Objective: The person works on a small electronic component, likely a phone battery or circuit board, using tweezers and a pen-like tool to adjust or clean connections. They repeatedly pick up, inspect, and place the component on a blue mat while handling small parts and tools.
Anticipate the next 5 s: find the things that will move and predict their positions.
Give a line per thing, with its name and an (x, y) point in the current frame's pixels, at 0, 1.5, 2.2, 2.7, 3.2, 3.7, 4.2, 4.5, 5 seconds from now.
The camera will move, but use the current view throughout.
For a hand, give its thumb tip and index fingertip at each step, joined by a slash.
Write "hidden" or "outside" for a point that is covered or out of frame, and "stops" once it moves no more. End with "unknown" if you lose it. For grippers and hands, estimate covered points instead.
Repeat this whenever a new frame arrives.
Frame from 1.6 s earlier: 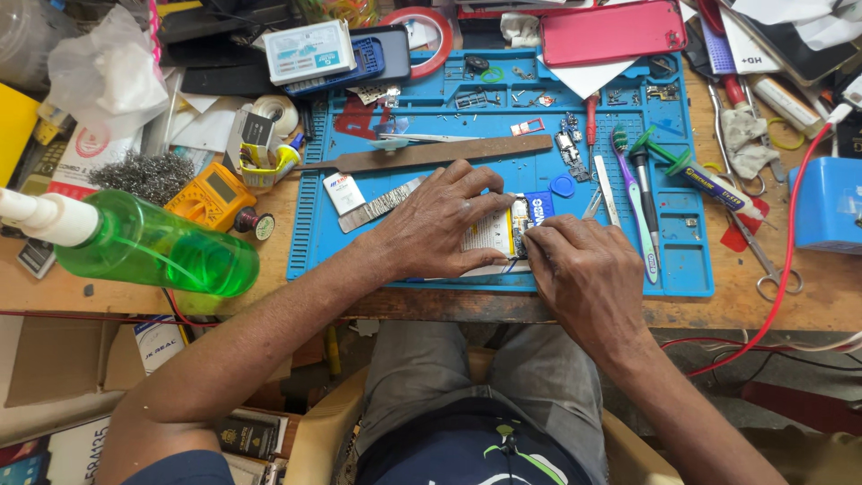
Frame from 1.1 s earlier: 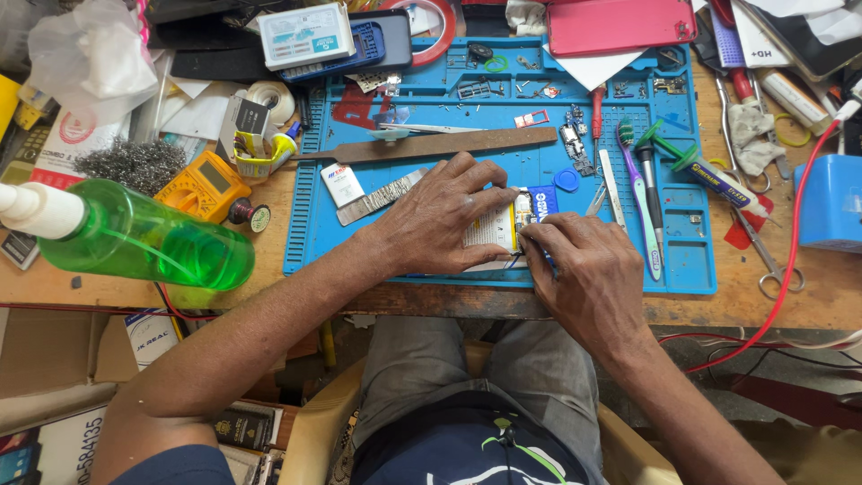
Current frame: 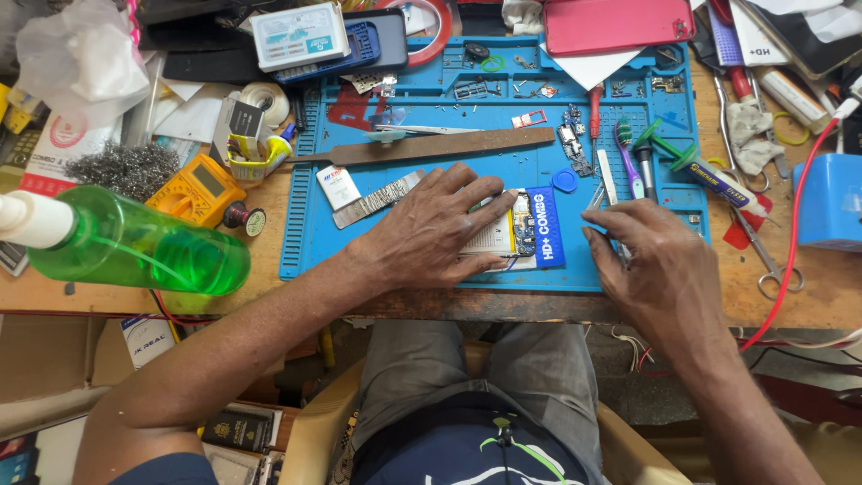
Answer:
left hand: (503, 269)/(511, 194) (490, 269)/(524, 230) (488, 270)/(504, 197) (490, 271)/(512, 209) (485, 276)/(519, 237) (483, 275)/(518, 243) (488, 279)/(520, 244) (484, 264)/(516, 244) (475, 265)/(511, 241)
right hand: (587, 238)/(583, 220) (558, 267)/(531, 232) (620, 250)/(616, 222) (558, 269)/(536, 236) (557, 272)/(535, 236) (557, 274)/(536, 237) (550, 257)/(543, 234) (527, 240)/(543, 245) (521, 240)/(535, 245)

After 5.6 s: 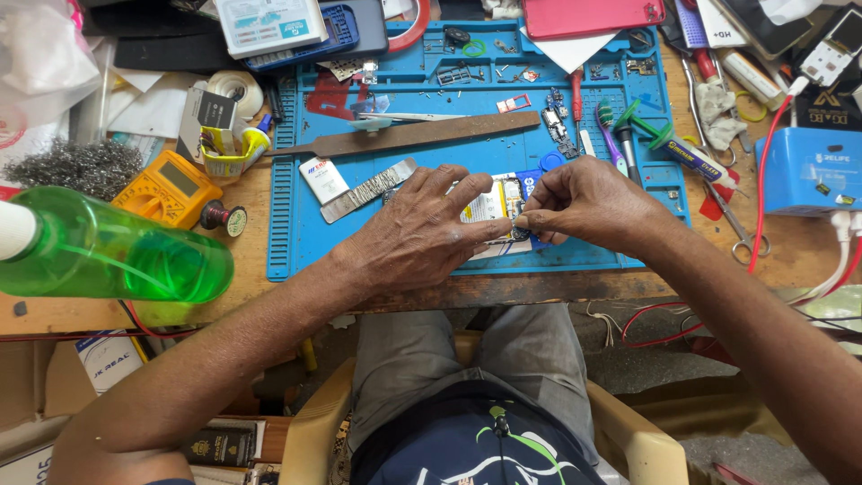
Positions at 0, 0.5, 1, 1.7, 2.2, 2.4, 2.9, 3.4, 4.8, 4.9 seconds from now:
opened smartphone with exposed battery: (462, 216) (462, 216) (462, 216) (463, 211) (491, 208) (497, 213) (499, 224) (497, 228) stops
left hand: (479, 251)/(515, 227) (480, 252)/(508, 232) (480, 249)/(517, 227) (481, 249)/(486, 169) (533, 154)/(523, 149) (535, 153)/(538, 160) (529, 165)/(518, 177) (535, 184)/(518, 181) (536, 189)/(516, 186) (536, 192)/(517, 189)
right hand: (520, 222)/(532, 227) (519, 226)/(534, 226) (523, 224)/(531, 227) (538, 212)/(538, 188) (567, 180)/(550, 153) (567, 171)/(548, 150) (556, 189)/(544, 162) (550, 194)/(542, 163) (550, 194)/(546, 170) (551, 197)/(546, 174)

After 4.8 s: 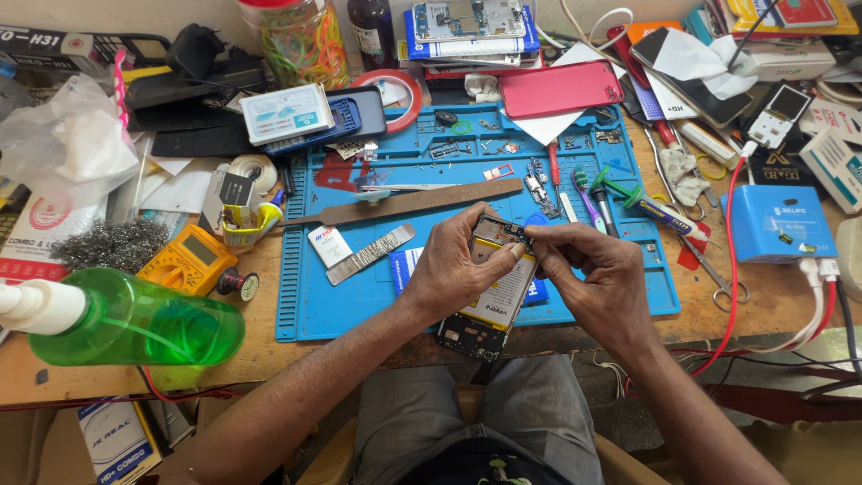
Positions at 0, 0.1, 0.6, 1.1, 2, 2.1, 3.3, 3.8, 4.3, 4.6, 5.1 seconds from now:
opened smartphone with exposed battery: (490, 287) (491, 289) (490, 294) (489, 295) (491, 300) (490, 301) (521, 285) (526, 286) (465, 258) (474, 273) (478, 272)
left hand: (522, 248)/(504, 245) (523, 250)/(505, 248) (521, 250)/(504, 252) (520, 252)/(505, 253) (518, 240)/(509, 256) (521, 242)/(514, 254) (546, 291)/(544, 269) (558, 275)/(551, 258) (548, 281)/(533, 272) (541, 271)/(537, 248) (501, 302)/(506, 267)
right hand: (536, 252)/(530, 230) (537, 255)/(530, 234) (533, 257)/(528, 236) (531, 258)/(527, 237) (534, 255)/(527, 232) (538, 259)/(526, 245) (567, 289)/(564, 263) (570, 275)/(573, 255) (532, 263)/(522, 260) (550, 289)/(545, 262) (555, 295)/(538, 268)

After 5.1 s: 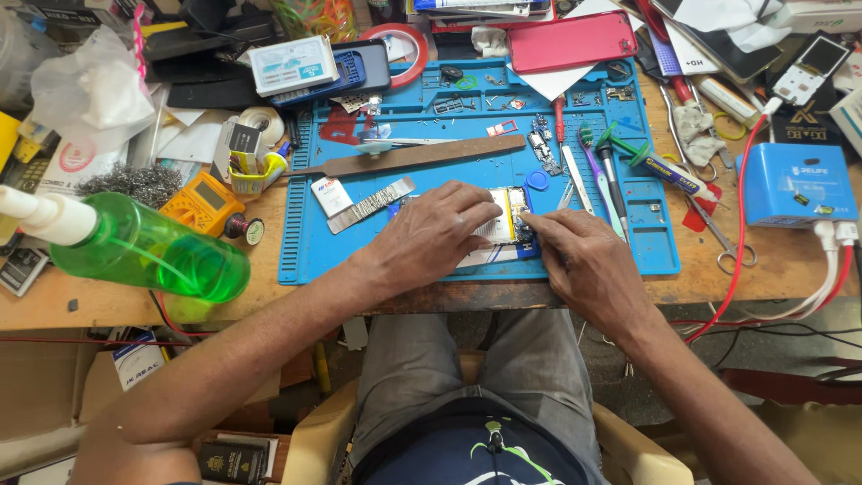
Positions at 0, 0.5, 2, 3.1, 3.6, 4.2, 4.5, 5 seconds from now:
left hand: (489, 250)/(495, 215) (486, 248)/(486, 218) (488, 248)/(519, 225) (489, 251)/(522, 229) (486, 249)/(521, 230) (503, 220)/(507, 169) (512, 208)/(505, 184) (487, 201)/(495, 170)
right hand: (543, 245)/(527, 216) (546, 258)/(519, 223) (555, 206)/(549, 187) (538, 220)/(531, 208) (530, 224)/(525, 211) (527, 220)/(524, 207) (551, 180)/(552, 163) (528, 152)/(551, 145)

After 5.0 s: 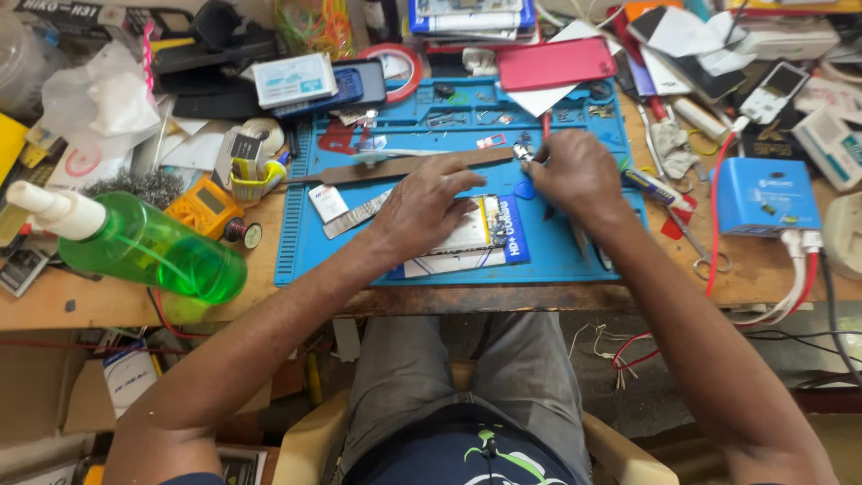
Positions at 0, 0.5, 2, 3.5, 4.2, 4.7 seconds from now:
opened smartphone with exposed battery: (446, 226) (444, 225) (444, 225) (448, 224) (494, 200) (490, 210)
small black plastic speaker cover: (525, 158) (581, 150) (545, 190) (538, 219) stops
left hand: (475, 207)/(484, 178) (482, 257)/(489, 225) (489, 214)/(495, 176) (477, 257)/(473, 182) (519, 202)/(515, 177) (509, 210)/(501, 194)
right hand: (515, 162)/(536, 156) (580, 166)/(582, 129) (536, 213)/(543, 154) (539, 210)/(541, 185) (533, 209)/(529, 182) (528, 219)/(524, 190)

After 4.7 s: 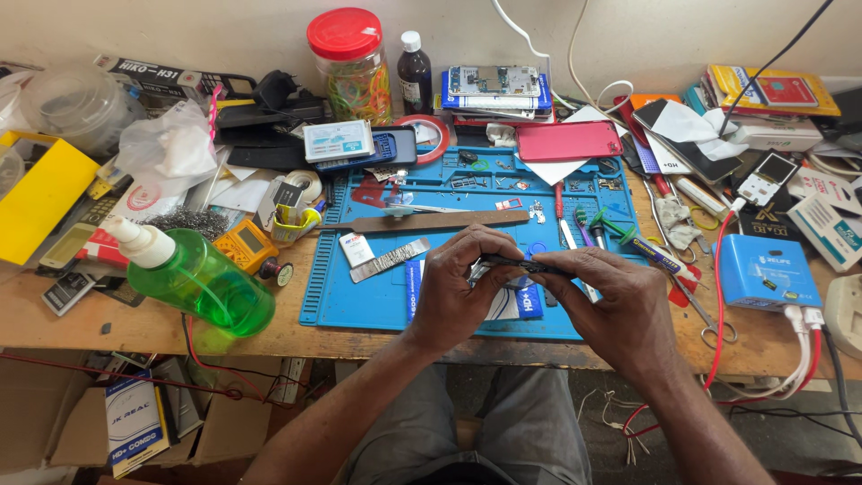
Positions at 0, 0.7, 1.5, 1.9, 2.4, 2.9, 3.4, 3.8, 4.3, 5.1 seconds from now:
opened smartphone with exposed battery: (506, 269) (509, 284) (508, 309) (492, 251) (465, 281) stops
small black plastic speaker cover: (550, 295) (550, 295) (550, 295) (550, 295) (549, 285) (555, 275) (522, 278) (519, 279) stops
left hand: (524, 270)/(517, 255) (514, 286)/(518, 273) (511, 312)/(515, 298) (553, 213)/(546, 205) (528, 284)/(527, 267) (515, 265)/(521, 243) (493, 315)/(498, 285) (495, 315)/(499, 292) (485, 322)/(511, 305) (484, 318)/(487, 253)
right hand: (541, 281)/(539, 254) (537, 299)/(535, 273) (534, 319)/(532, 296) (550, 227)/(549, 220) (543, 295)/(549, 256) (556, 268)/(552, 244) (527, 274)/(521, 249) (522, 277)/(515, 252) (519, 281)/(514, 256) (517, 287)/(526, 264)

